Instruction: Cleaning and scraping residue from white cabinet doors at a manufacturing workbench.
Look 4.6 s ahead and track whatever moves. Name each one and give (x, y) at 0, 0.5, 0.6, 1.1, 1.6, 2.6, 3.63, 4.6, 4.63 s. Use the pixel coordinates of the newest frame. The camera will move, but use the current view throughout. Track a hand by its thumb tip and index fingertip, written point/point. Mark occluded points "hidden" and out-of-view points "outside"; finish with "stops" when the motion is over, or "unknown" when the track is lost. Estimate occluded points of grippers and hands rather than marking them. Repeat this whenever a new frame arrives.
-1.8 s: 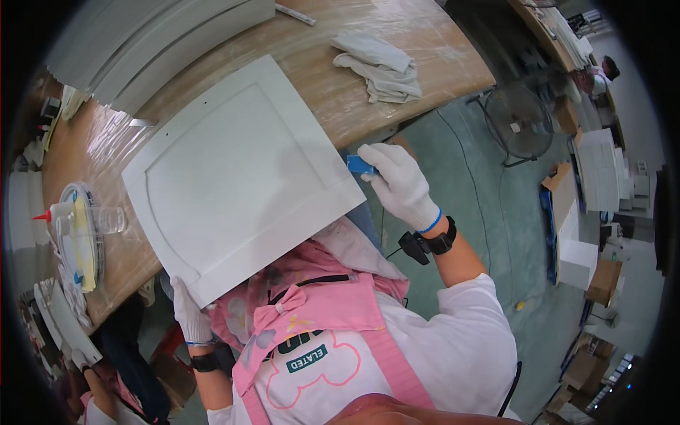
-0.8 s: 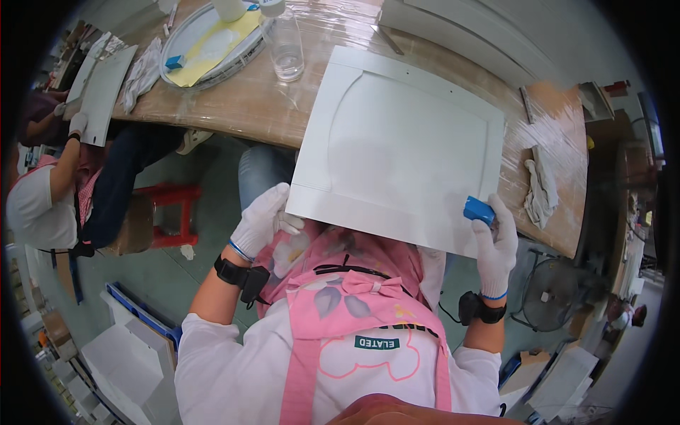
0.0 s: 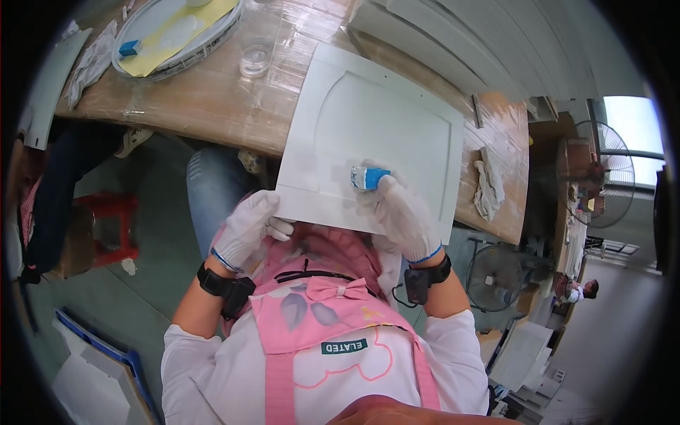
white cabinet door: (377, 143) (366, 141) (364, 140) (363, 140) (363, 142) (365, 142) (380, 143) (395, 152) (395, 153)
blue filler block: (370, 178) (330, 189) (327, 190) (320, 190) (319, 189) (325, 191) (340, 154) (170, 46) (169, 45)
left hand: (273, 193)/(285, 200) (276, 195)/(291, 212) (276, 193)/(289, 211) (276, 198)/(291, 208) (277, 198)/(290, 207) (278, 197)/(290, 208) (257, 173)/(254, 161) (176, 44)/(160, 48) (175, 43)/(158, 48)
right hand: (386, 176)/(360, 166) (346, 197)/(329, 170) (340, 199)/(324, 173) (334, 198)/(314, 174) (334, 200)/(317, 180) (336, 200)/(323, 174) (355, 157)/(332, 153) (412, 235)/(393, 235) (414, 237)/(395, 237)

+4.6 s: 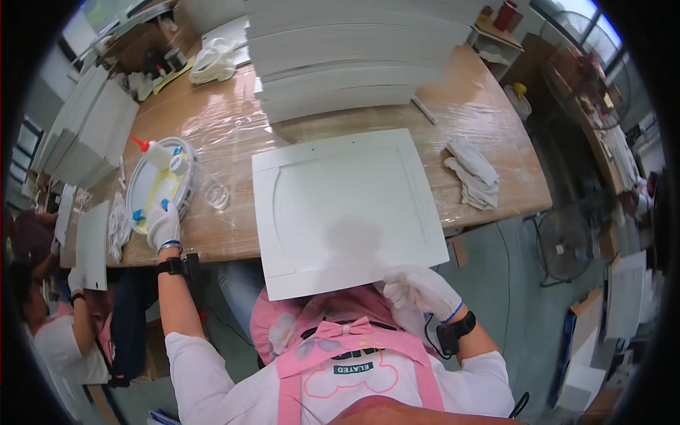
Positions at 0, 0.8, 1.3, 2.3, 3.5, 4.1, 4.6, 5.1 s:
white cabinet door: (346, 210) (350, 209) (359, 210) (354, 179) (341, 208) stops
white cleaning rag: (473, 174) (473, 174) (473, 174) (473, 174) (469, 173) (382, 180) (332, 222) (421, 140)
left hand: (167, 201)/(159, 207) (235, 259)/(230, 247) (227, 212)/(230, 195) (205, 199)/(208, 185) (238, 251)/(241, 247) (273, 270)/(289, 268) (274, 270)/(289, 263) (278, 273)/(291, 265)
right hand: (401, 272)/(386, 279) (440, 236)/(428, 234) (451, 227)/(436, 219) (452, 206)/(444, 182) (462, 162)/(468, 143) (374, 169)/(374, 150) (330, 258)/(311, 248) (402, 123)/(403, 107)

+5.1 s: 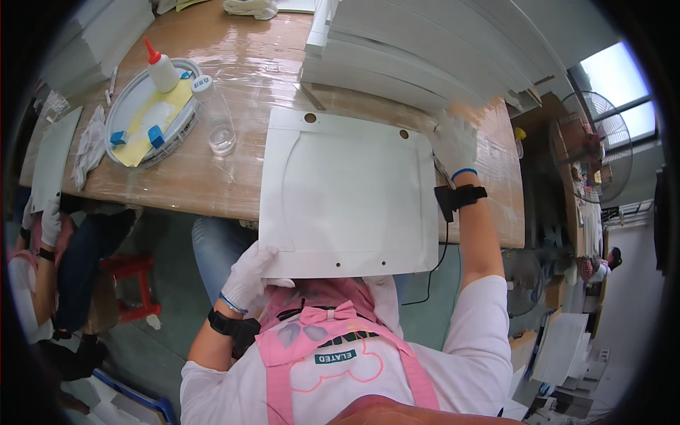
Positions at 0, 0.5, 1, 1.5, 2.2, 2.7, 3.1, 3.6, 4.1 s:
white cabinet door: (351, 191) (344, 196) (333, 194) (339, 193) stops
thin metal scraper blade: (312, 97) (312, 90) (311, 93) (305, 246) (295, 250) stops
left hand: (270, 244)/(281, 238) (272, 257)/(281, 250) (267, 253)/(282, 252) (260, 259)/(284, 261) (265, 260)/(286, 268) (263, 258)/(283, 266) stops
right hand: (431, 132)/(436, 117) (316, 101)/(322, 100) (318, 99)/(320, 95) (326, 245)/(309, 233) (317, 252)/(295, 237) stops

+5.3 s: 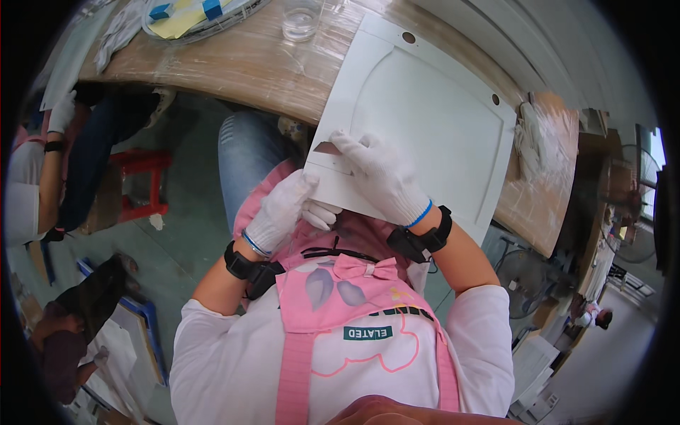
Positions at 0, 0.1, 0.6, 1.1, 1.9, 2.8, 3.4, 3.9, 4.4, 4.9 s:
white cabinet door: (416, 130) (417, 129) (412, 125) (411, 124) (420, 132) (418, 144) (425, 145) (419, 141) (424, 145) (425, 145)
thin metal scraper blade: (329, 149) (334, 121) (335, 116) (331, 134) hidden (464, 225) (482, 229) (479, 229) (477, 228) (483, 230)
left hand: (310, 170)/(328, 187) (311, 171)/(328, 187) (317, 194)/(328, 194) (317, 191)/(332, 193) (263, 152)/(283, 145) (306, 167)/(307, 148) (320, 160)/(329, 158) (309, 173)/(313, 150) (318, 162)/(323, 156) (318, 162)/(324, 156)
right hand: (358, 152)/(339, 134) (358, 141)/(341, 118) (360, 118)/(352, 100) (340, 173)/(327, 151) (325, 220)/(313, 203) (457, 243)/(472, 224) (470, 244)/(484, 228) stops

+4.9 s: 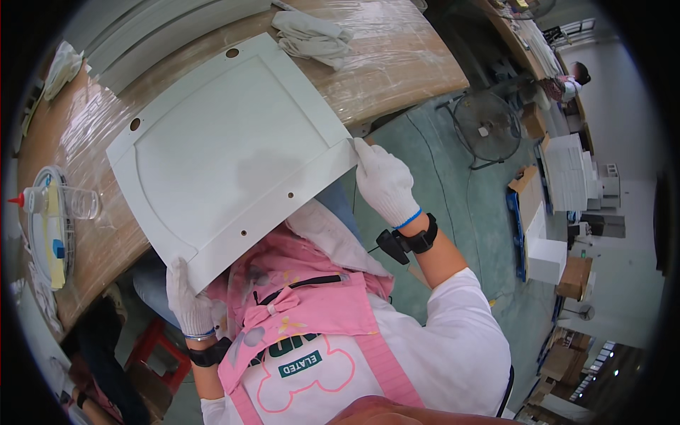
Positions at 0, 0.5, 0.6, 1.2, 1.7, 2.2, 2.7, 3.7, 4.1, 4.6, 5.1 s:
white cabinet door: (231, 155) (230, 155) (231, 154) (230, 154) (230, 155) (230, 156) (230, 155) (233, 156) (225, 155) (220, 158) (227, 174)
thin metal scraper blade: (354, 147) (352, 144) (342, 151) (348, 149) (356, 140) (340, 160) (353, 141) (315, 177) (325, 170) (264, 182) (237, 157)
left hand: (176, 263)/(182, 250) (174, 260)/(182, 248) (175, 260)/(182, 248) (189, 270)/(176, 252) (194, 280)/(176, 255) (193, 275)/(178, 255) (191, 275)/(176, 255) (186, 268)/(179, 253) (178, 260)/(184, 245) (175, 254)/(182, 241) (197, 276)/(199, 261)
right hand: (359, 167)/(354, 145) (359, 165)/(354, 142) (356, 167)/(349, 144) (360, 165)/(353, 144) (363, 152)/(364, 144) (345, 180)/(340, 158) (355, 156)/(356, 132) (336, 186)/(328, 161) (335, 186)/(325, 157) (278, 190)/(274, 176) (251, 155)/(253, 156)

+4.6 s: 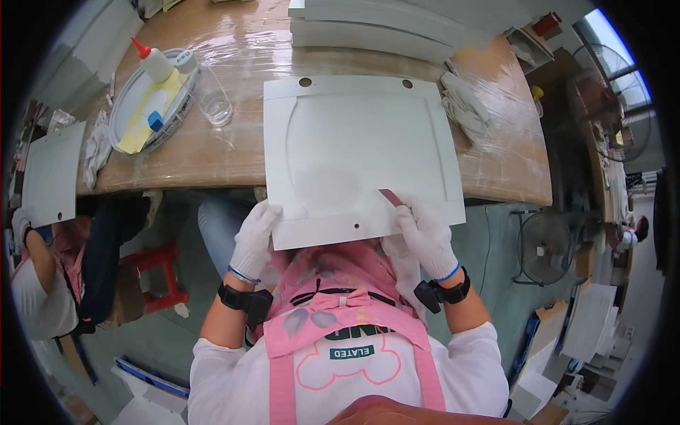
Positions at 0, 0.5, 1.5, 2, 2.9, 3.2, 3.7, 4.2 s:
white cabinet door: (361, 157) (355, 173) (370, 190) (339, 209) (327, 188) (328, 192) stops
thin metal scraper blade: (391, 198) (380, 166) (456, 207) (466, 246) (394, 137) (400, 141) (396, 168) (399, 166)
left hand: (276, 205)/(283, 199) (277, 235)/(283, 225) (223, 208)/(260, 187) (246, 218)/(258, 211) (248, 256)/(257, 246) (246, 258)/(252, 254) stops
right hand: (401, 210)/(399, 198) (395, 172)/(390, 173) (455, 217)/(450, 213) (471, 254)/(460, 253) (410, 150)/(398, 137) (413, 155)/(398, 140) (412, 175)/(398, 160) (414, 173)/(401, 159)

